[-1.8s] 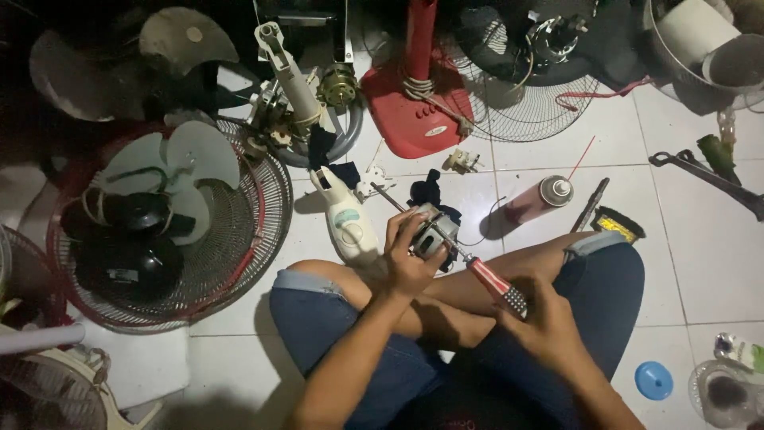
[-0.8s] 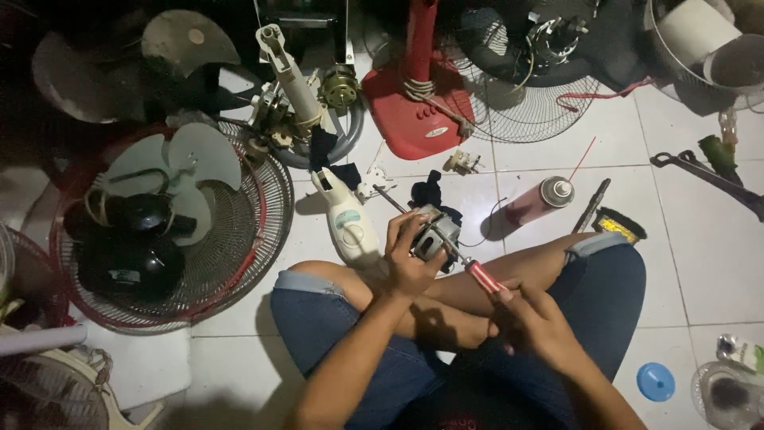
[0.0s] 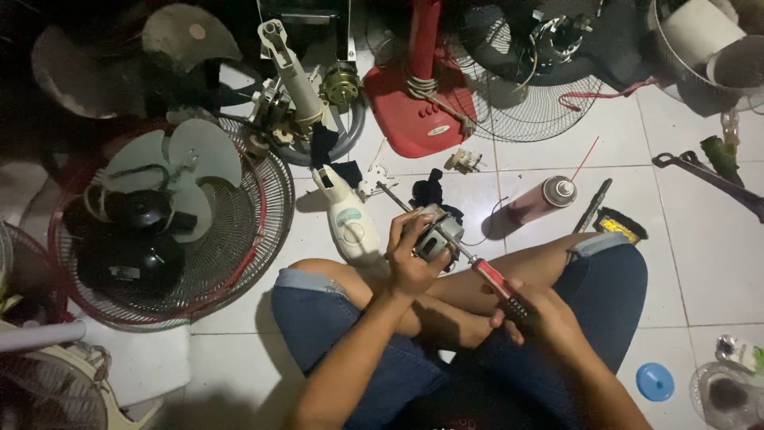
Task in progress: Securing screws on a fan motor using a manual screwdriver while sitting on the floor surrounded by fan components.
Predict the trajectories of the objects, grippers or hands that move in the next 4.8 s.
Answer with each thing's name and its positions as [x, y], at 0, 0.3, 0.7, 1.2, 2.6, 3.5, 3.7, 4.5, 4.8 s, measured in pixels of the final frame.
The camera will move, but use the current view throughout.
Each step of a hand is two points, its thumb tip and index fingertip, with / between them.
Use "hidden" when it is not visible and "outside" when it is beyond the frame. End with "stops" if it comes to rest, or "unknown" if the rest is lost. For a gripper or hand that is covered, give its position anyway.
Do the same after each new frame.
right hand: [520, 279]/[488, 292] [496, 309]/[504, 281] [507, 298]/[495, 277] [492, 317]/[508, 278] [518, 290]/[489, 311] [516, 301]/[499, 285] [504, 313]/[504, 284] [500, 312]/[516, 281] [513, 298]/[492, 289]

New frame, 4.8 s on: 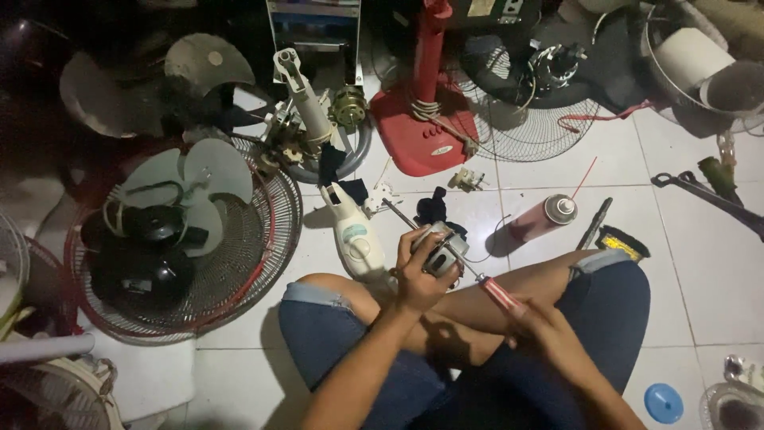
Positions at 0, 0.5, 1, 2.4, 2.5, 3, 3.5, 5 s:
silver fan motor: [442, 252] [450, 250] [456, 241] [452, 239] [449, 238] [450, 242] [457, 247] [484, 258]
red-handled screwdriver: [495, 290] [499, 284] [502, 276] [506, 274] [517, 269] [499, 277] [544, 281] [528, 261]
left hand: [456, 264]/[443, 235] [461, 261]/[450, 231] [466, 250]/[456, 223] [464, 249]/[438, 212] [468, 248]/[440, 215] [471, 249]/[449, 225] [475, 261]/[445, 229] [494, 299]/[463, 228]
right hand: [519, 306]/[498, 299] [534, 293]/[509, 285] [518, 300]/[514, 275] [544, 296]/[526, 310] [514, 311]/[510, 306] [510, 305]/[510, 283] [502, 283]/[507, 273] [509, 261]/[501, 259]

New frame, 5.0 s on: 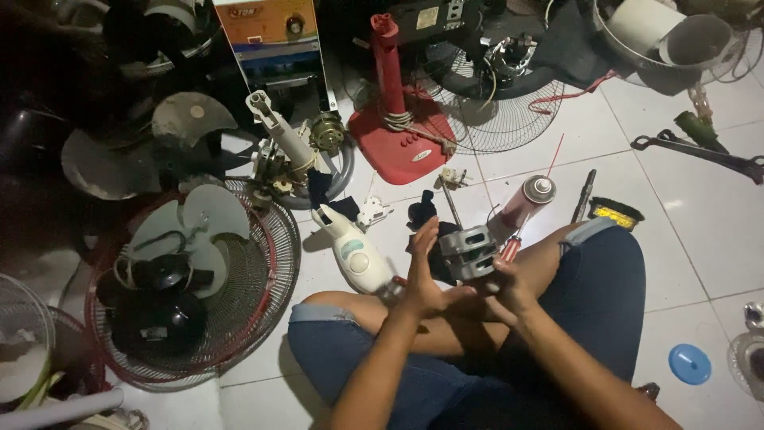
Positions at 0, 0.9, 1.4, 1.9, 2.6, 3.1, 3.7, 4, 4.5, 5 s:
silver fan motor: [468, 253] [457, 260] [453, 261] [440, 256] [437, 251] stops
red-handled screwdriver: [510, 248] [490, 242] [488, 240] [526, 254] [498, 292] stops
left hand: [478, 291]/[437, 228] [475, 285]/[444, 257] [471, 285]/[445, 259] [459, 275]/[429, 252] [456, 269]/[427, 243] stops
right hand: [491, 252]/[485, 252] [489, 259]/[472, 256] [486, 254]/[467, 255] [512, 271]/[515, 272] [513, 314]/[502, 287] [511, 318]/[503, 293] [511, 317]/[505, 292] [509, 316]/[500, 293] [509, 318]/[502, 291] [508, 322]/[497, 297]

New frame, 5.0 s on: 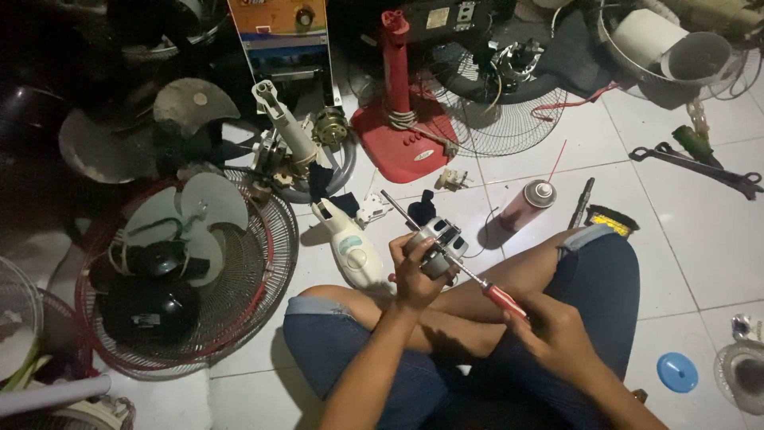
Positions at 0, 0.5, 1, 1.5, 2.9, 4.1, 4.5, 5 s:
left hand: [460, 269]/[431, 239] [460, 264]/[431, 238] [456, 262]/[428, 237] [454, 264]/[429, 240] [454, 260]/[427, 238] [448, 258]/[421, 236] stops
right hand: [508, 319]/[498, 295] [515, 321]/[516, 293] [515, 307]/[499, 297] [504, 321]/[504, 291] [504, 325]/[510, 295] [510, 311]/[509, 281] [507, 325]/[506, 286] [518, 300]/[504, 287]

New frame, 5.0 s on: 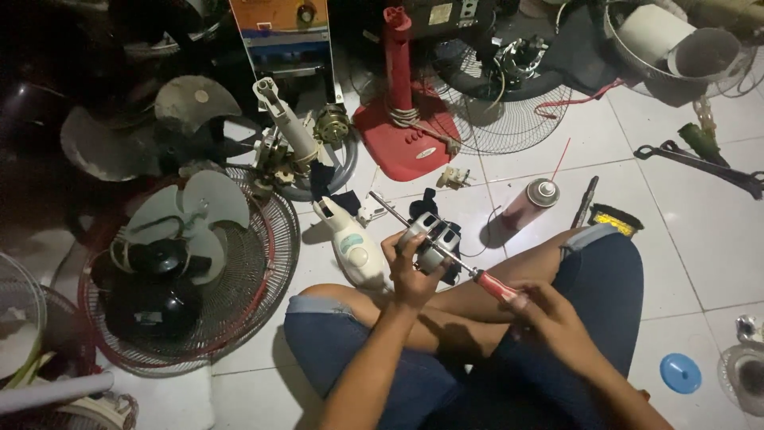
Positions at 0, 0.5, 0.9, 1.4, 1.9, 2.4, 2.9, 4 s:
right hand: [520, 300]/[506, 287] [508, 319]/[511, 287] [525, 300]/[511, 280] [512, 309]/[509, 284] [507, 321]/[510, 287] [509, 315]/[513, 286] [519, 297]/[502, 290] [523, 305]/[508, 289]

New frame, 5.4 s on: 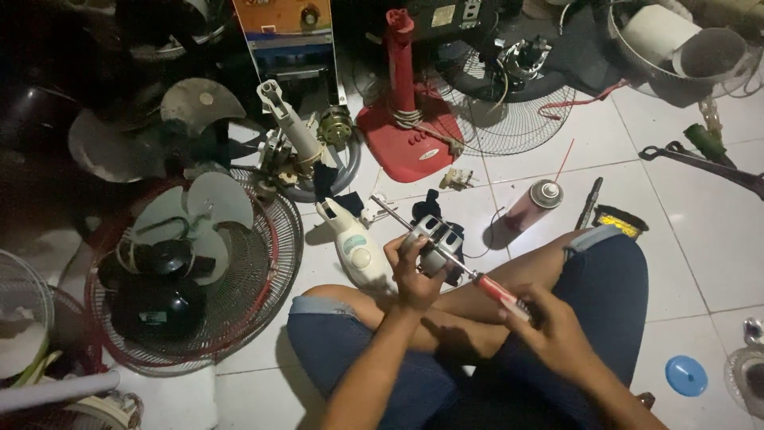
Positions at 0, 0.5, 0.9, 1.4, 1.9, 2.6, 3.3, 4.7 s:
right hand: [504, 316]/[506, 294] [501, 323]/[505, 293] [512, 305]/[500, 289] [517, 304]/[510, 287] [523, 291]/[496, 298] [500, 318]/[505, 295] [516, 303]/[501, 305] [501, 313]/[497, 288]

